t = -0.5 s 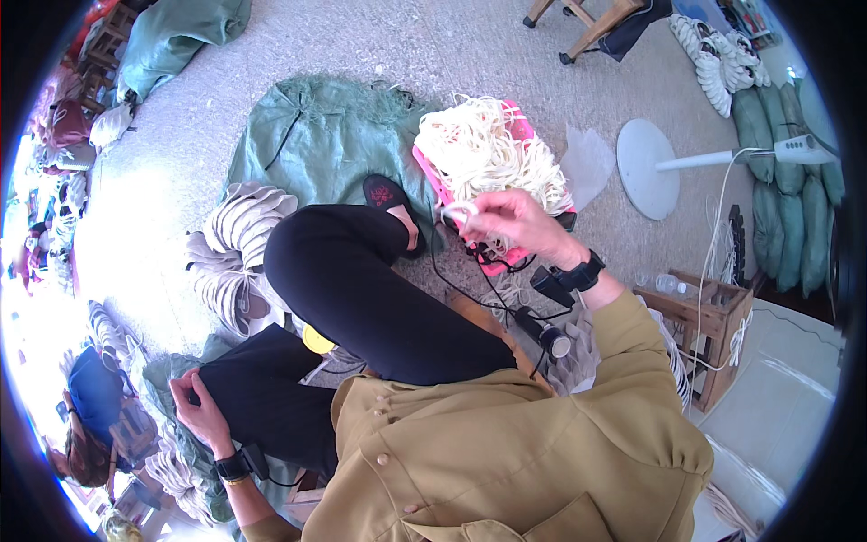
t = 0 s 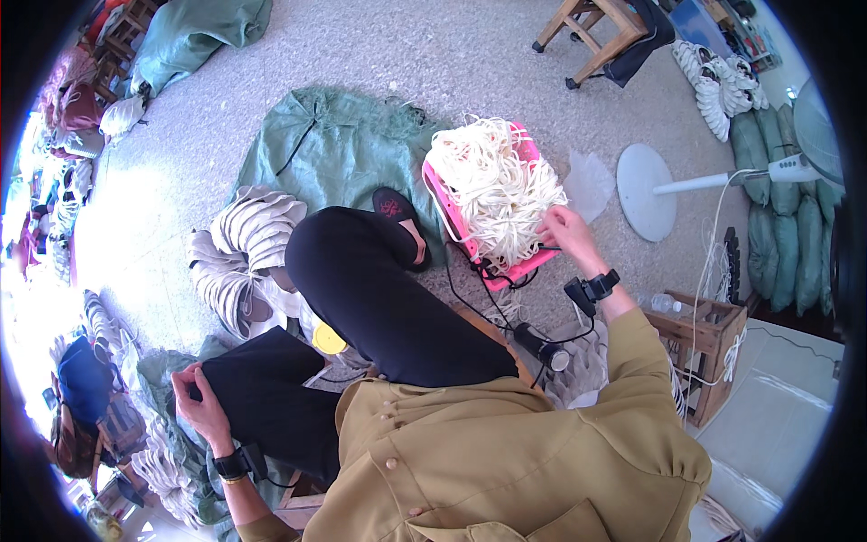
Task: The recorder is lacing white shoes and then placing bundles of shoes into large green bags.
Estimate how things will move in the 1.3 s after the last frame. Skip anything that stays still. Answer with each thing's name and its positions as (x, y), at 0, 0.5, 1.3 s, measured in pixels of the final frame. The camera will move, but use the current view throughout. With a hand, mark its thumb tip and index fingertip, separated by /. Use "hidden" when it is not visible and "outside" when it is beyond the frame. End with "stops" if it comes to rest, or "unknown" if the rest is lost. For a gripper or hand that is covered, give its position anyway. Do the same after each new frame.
right hand: (541, 212)/(540, 223) (434, 264)/(438, 265) (415, 252)/(427, 265)

